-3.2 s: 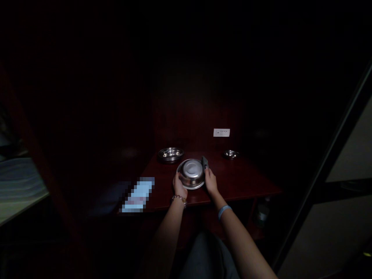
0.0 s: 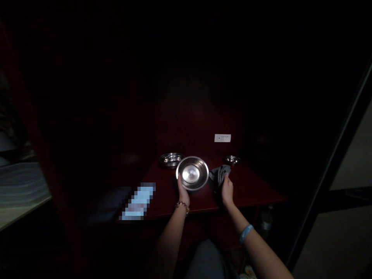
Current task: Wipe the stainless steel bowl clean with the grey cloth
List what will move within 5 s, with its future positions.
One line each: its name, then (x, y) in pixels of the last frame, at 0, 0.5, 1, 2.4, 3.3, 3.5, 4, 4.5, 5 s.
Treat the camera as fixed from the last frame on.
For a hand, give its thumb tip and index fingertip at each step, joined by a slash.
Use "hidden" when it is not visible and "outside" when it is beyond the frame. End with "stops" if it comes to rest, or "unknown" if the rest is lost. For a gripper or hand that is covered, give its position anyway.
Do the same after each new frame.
stainless steel bowl: (192, 174) (195, 174) (195, 174) (205, 175) (207, 174) (208, 175) (210, 174) (209, 174) (208, 176)
grey cloth: (220, 176) (208, 175) (212, 174) (212, 180) (211, 183) (209, 183) (214, 181) stops
left hand: (178, 176)/(184, 170) (183, 174)/(187, 170) (181, 175)/(187, 171) (194, 174)/(198, 172) unknown
right hand: (226, 175)/(219, 179) (209, 173)/(204, 176) (219, 173)/(208, 174) (211, 176)/(211, 178) (208, 179)/(207, 178) (208, 179)/(208, 177) (213, 176)/(212, 176) stops

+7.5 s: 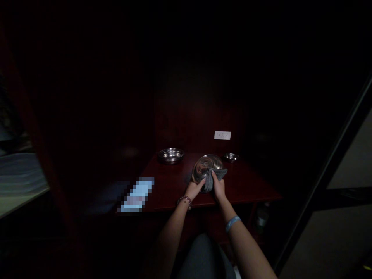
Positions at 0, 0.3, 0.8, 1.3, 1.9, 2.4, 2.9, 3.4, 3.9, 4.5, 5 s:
left hand: (206, 179)/(204, 174) (203, 178)/(203, 176) (195, 171)/(195, 167) (202, 179)/(204, 177) (193, 170)/(197, 169) (204, 179)/(205, 176) (200, 178)/(203, 177) (198, 177)/(201, 178) (191, 171)/(194, 173) (201, 176)/(200, 172) (192, 174)/(193, 176)
right hand: (213, 172)/(211, 174) (211, 173)/(210, 174) (211, 173)/(210, 175) (212, 173)/(210, 174) (210, 173)/(209, 175) (211, 173)/(210, 176) (205, 175)/(210, 171) (208, 175)/(213, 172) stops

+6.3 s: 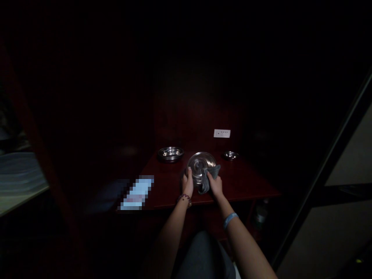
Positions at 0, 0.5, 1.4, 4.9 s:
grey cloth: (209, 176) (210, 175) (210, 176) (214, 168)
left hand: (190, 169)/(191, 168) (198, 172)/(196, 166) (193, 171)/(194, 170) (187, 169)/(189, 169)
right hand: (208, 173)/(207, 175) (211, 173)/(209, 174) (211, 173)/(209, 174) (217, 167)/(213, 162)

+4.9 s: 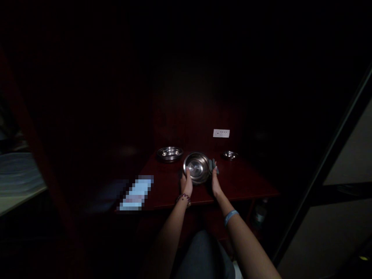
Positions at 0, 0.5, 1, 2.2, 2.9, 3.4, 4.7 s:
grey cloth: (213, 167) (215, 168) hidden (213, 173) (207, 175) (213, 172) (209, 172)
left hand: (187, 169)/(189, 169) (187, 169)/(188, 168) (188, 169)/(190, 170) (190, 168)/(192, 167) (187, 167)/(189, 167) (193, 168)/(193, 169) (202, 177)/(202, 173)

